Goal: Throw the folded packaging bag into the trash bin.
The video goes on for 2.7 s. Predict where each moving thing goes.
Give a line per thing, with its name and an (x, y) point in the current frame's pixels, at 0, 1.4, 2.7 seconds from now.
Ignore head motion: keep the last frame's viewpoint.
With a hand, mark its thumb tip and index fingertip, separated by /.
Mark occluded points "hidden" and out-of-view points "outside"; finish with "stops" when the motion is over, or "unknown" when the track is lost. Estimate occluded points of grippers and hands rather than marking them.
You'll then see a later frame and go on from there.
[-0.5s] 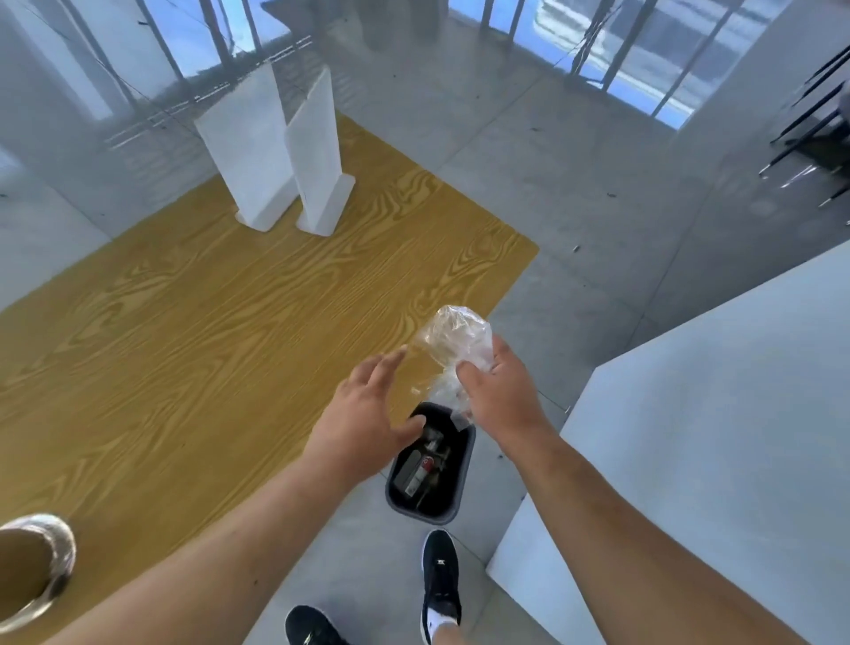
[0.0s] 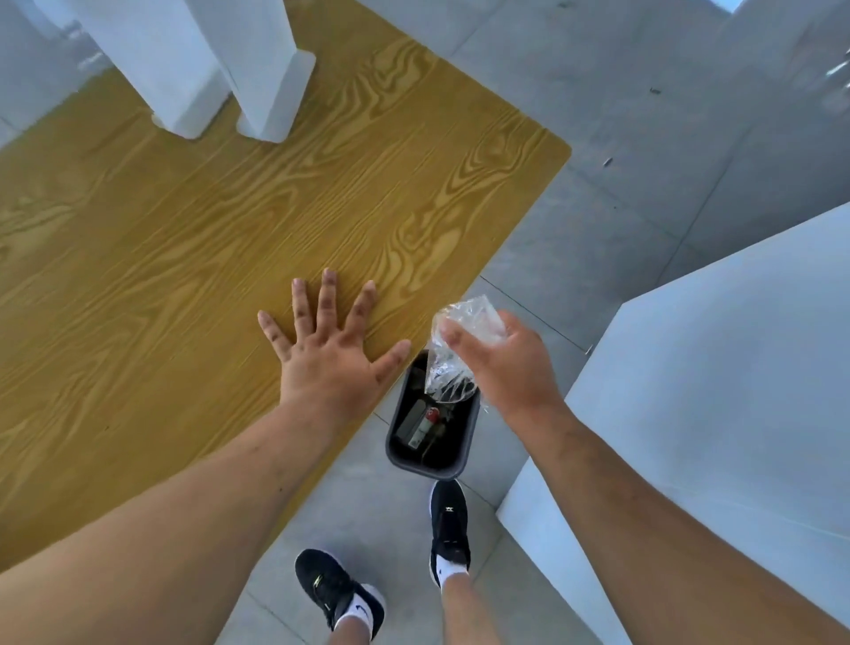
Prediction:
crumpled clear plastic packaging bag: (458, 346) (438, 393) (443, 408)
left hand: (405, 338)/(362, 276) (417, 312)/(380, 254) (415, 317)/(380, 256)
right hand: (443, 326)/(466, 339) (435, 397)/(454, 389) (425, 398)/(462, 393)

